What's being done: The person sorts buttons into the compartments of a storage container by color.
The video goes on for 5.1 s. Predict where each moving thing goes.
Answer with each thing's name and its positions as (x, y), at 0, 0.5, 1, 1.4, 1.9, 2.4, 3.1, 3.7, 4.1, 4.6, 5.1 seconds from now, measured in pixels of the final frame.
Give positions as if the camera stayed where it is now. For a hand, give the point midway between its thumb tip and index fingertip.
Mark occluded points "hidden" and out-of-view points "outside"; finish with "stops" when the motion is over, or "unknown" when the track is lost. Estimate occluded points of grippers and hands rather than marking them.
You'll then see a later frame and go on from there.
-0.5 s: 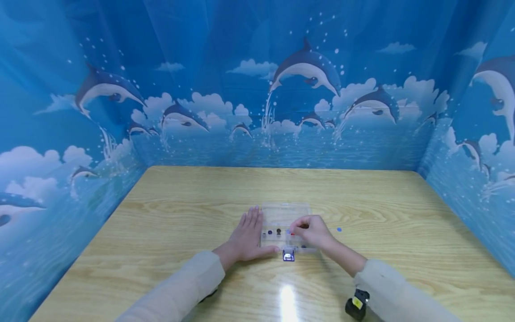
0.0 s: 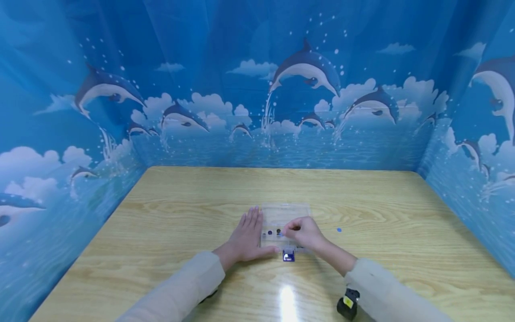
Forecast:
small blue button: (282, 233) (278, 236) (276, 240) (272, 244) stops
right hand: (283, 234) (278, 236) (276, 239) (274, 240) (276, 233) (282, 232) (295, 230) (307, 230) (317, 227) (323, 228) (331, 226)

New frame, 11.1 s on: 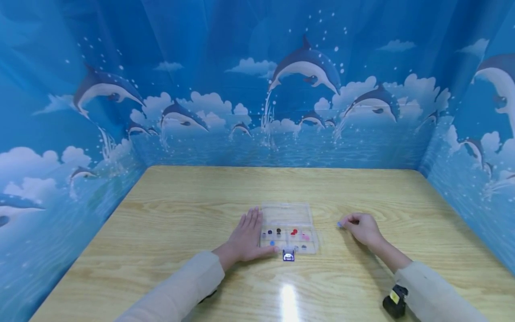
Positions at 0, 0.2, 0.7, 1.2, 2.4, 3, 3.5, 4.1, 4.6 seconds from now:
small blue button: (340, 224) (339, 224) (337, 224) (334, 223) (316, 224) (303, 226) (295, 229) (284, 235) (279, 239)
right hand: (344, 224) (342, 225) (340, 225) (338, 224) (318, 224) (306, 226) (298, 229) (287, 235) (282, 239)

